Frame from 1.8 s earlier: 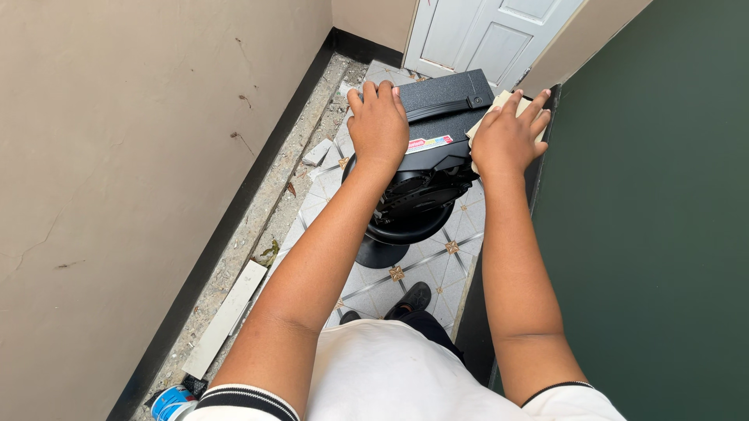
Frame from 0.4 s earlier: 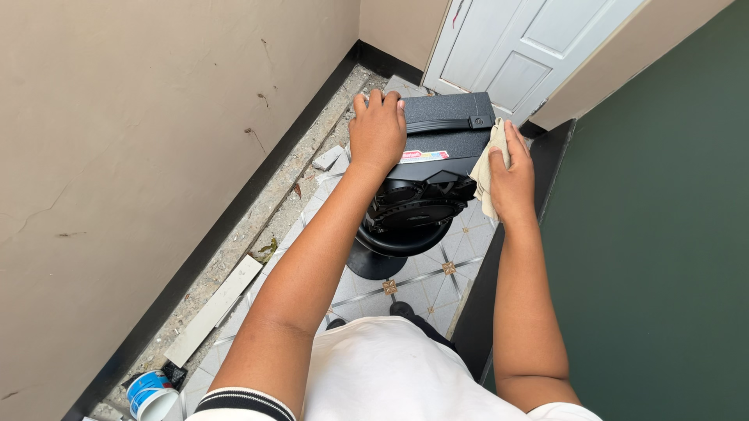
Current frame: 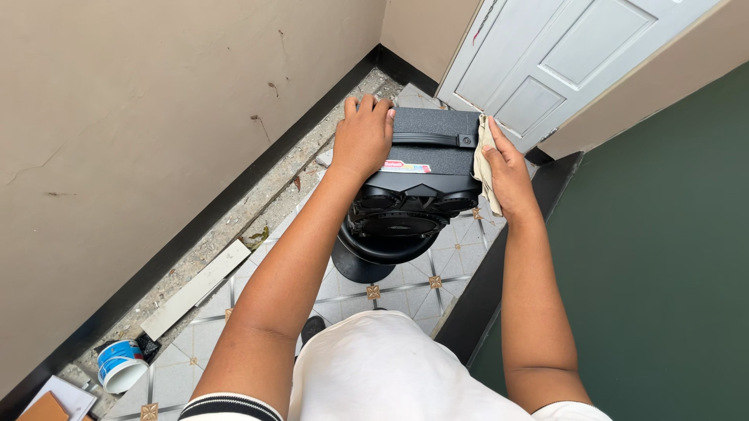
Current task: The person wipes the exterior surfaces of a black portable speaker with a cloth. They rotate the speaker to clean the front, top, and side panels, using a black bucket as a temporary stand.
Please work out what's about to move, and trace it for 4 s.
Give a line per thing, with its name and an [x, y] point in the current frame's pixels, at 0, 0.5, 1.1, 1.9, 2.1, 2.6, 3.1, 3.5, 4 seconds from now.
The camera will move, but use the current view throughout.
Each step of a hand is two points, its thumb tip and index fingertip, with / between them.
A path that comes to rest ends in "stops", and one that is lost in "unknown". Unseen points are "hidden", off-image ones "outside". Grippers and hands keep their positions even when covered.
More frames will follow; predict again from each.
black portable speaker: [415, 167] [404, 170] [396, 173] [388, 174] [388, 175] [389, 175] [391, 174] [388, 169] [391, 166]
folded beige cloth: [486, 164] [479, 144] [466, 133] [459, 170] [458, 170] [460, 172] [462, 165] [457, 155] [431, 137]
left hand: [393, 113]/[389, 107] [380, 116]/[381, 109] [370, 118]/[373, 113] [445, 131]/[439, 126] [446, 127]/[441, 124] [440, 112]/[430, 117] [334, 83]/[331, 99] [319, 119]/[315, 114] [355, 122]/[321, 113]
right hand: [485, 148]/[488, 119] [457, 122]/[458, 118] [456, 115]/[449, 104] [449, 143]/[460, 123] [448, 146]/[460, 125] [451, 150]/[464, 131] [449, 145]/[474, 108] [436, 136]/[453, 101] [396, 126]/[388, 97]

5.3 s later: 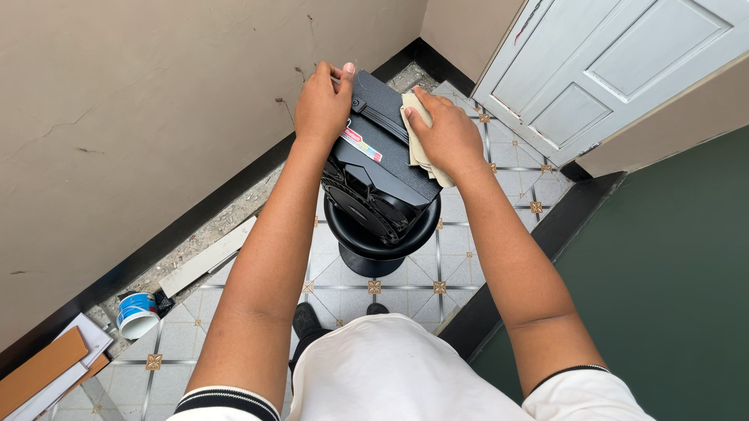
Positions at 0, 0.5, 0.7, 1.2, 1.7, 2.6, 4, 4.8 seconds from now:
black portable speaker: [377, 158] [388, 156] [396, 156] [399, 154] [399, 152] [398, 154] [388, 153] [387, 149]
folded beige cloth: [424, 140] [430, 158] [435, 163] [438, 165] [447, 177] [439, 141] [433, 175] [418, 120]
left hand: [349, 73]/[340, 87] [360, 58]/[354, 75] [370, 62]/[368, 52] [402, 73]/[407, 63] [411, 77]/[393, 73] [402, 90]/[387, 68] [387, 83]/[377, 69] [396, 90]/[376, 66]
right hand: [409, 111]/[417, 91] [425, 126]/[442, 103] [431, 133]/[449, 109] [436, 136]/[459, 113] [444, 158]/[456, 139] [436, 147]/[448, 101] [429, 177]/[422, 142] [413, 114]/[412, 82]

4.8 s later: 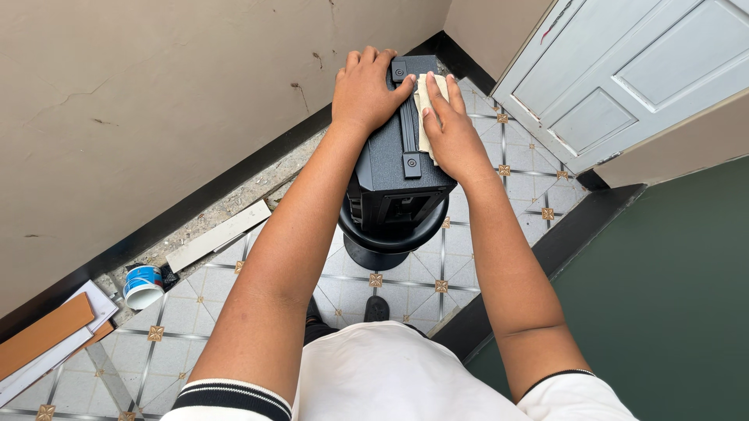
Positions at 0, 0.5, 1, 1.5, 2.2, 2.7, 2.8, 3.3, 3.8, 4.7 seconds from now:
black portable speaker: [398, 143] [395, 139] [400, 137] [409, 143] [411, 143] [403, 143] [401, 141] [394, 142] [383, 131] [381, 135]
folded beige cloth: [432, 115] [440, 162] [449, 183] [451, 197] [437, 200] [457, 190] [458, 179] [432, 117] [439, 159] [422, 150]
left hand: [411, 82]/[393, 56] [407, 78]/[388, 56] [411, 79]/[391, 56] [418, 86]/[394, 58] [424, 85]/[397, 57] [421, 86]/[396, 64] [421, 84]/[394, 58] [407, 88]/[386, 62] [398, 85]/[380, 57] [394, 94]/[379, 67]
right hand: [427, 107]/[428, 74] [440, 160]/[445, 122] [435, 192]/[466, 169] [453, 197]/[503, 192] [432, 201]/[480, 194] [454, 172]/[475, 139] [451, 160]/[470, 125] [430, 95]/[444, 65] [445, 151]/[435, 122] [430, 142]/[418, 119]

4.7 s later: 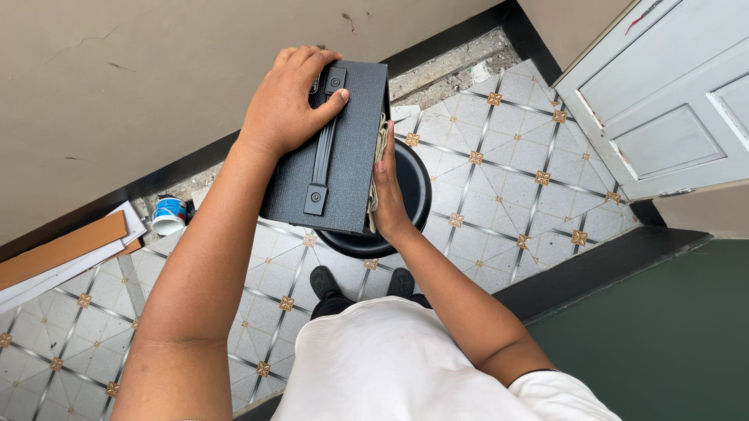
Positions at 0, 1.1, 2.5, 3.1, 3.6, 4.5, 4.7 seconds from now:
black portable speaker: [325, 146] [339, 125] [339, 127] [338, 127] stops
folded beige cloth: [378, 170] [374, 151] [378, 163] [377, 171] [375, 170] [372, 181] [371, 177]
left hand: [343, 98]/[334, 58] [382, 119]/[390, 91] stops
right hand: [379, 166]/[390, 125] [382, 135]/[391, 110] [384, 156]/[391, 128] [382, 160]/[389, 142] [380, 172]/[388, 135] [378, 175]/[386, 154] [378, 169]/[387, 138]

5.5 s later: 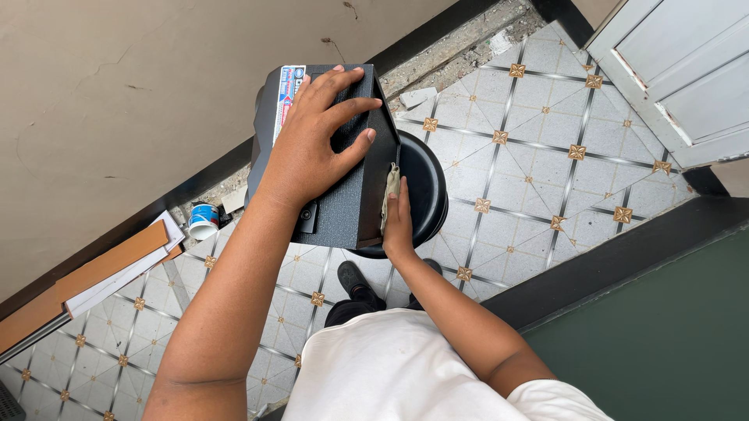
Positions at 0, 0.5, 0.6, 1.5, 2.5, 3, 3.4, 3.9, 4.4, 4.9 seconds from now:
black portable speaker: [323, 156] [318, 160] [318, 160] [315, 161] [310, 164] [320, 163] [320, 159] [320, 162] [316, 161] [312, 165]
folded beige cloth: [391, 194] [397, 201] [393, 202] [388, 121] [359, 222] [383, 246] [373, 256] [394, 243] [403, 215] [401, 182]
left hand: [371, 137]/[377, 106] [368, 140]/[374, 108] [367, 140]/[373, 109] [345, 119]/[355, 73] [343, 117]/[354, 79] [351, 109]/[360, 72] [348, 107]/[360, 71] [349, 112]/[358, 77] [346, 119]/[359, 81] [327, 122]/[356, 80]
right hand: [393, 192]/[402, 177] [397, 200]/[414, 189] [395, 200]/[399, 189] [405, 99]/[378, 91] [345, 256]/[371, 200] [400, 243]/[399, 201] [383, 277]/[401, 222] [397, 221]/[403, 210] [399, 193]/[400, 181] [400, 151]/[383, 145]

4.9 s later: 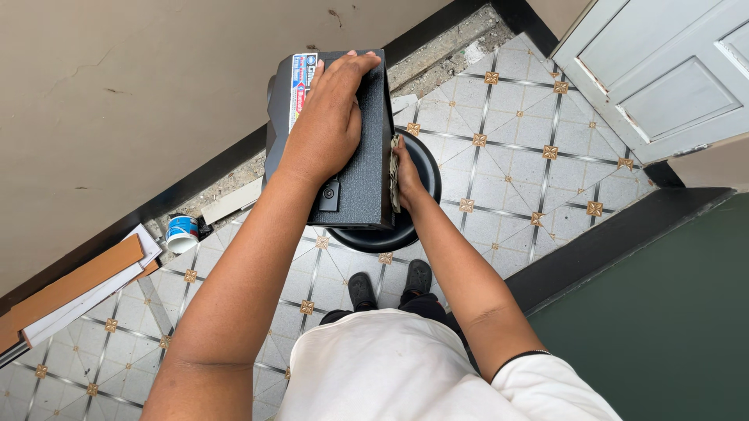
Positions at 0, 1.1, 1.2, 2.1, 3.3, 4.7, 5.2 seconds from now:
black portable speaker: [330, 139] [325, 140] [325, 140] [326, 140] [352, 158] [352, 152] [350, 150]
folded beige cloth: [394, 173] [393, 104] [394, 100] [363, 199] [384, 96] [381, 126] [384, 154]
left hand: [345, 99]/[375, 59] [340, 99]/[368, 53] [342, 98]/[367, 50] [324, 76]/[325, 52] [340, 70]/[335, 42] stops
right hand: [394, 143]/[376, 139] [402, 88]/[379, 75] [406, 88]/[382, 71] [351, 205]/[356, 154] [376, 82]/[393, 31] [361, 124]/[373, 73] [364, 157]/[380, 108]

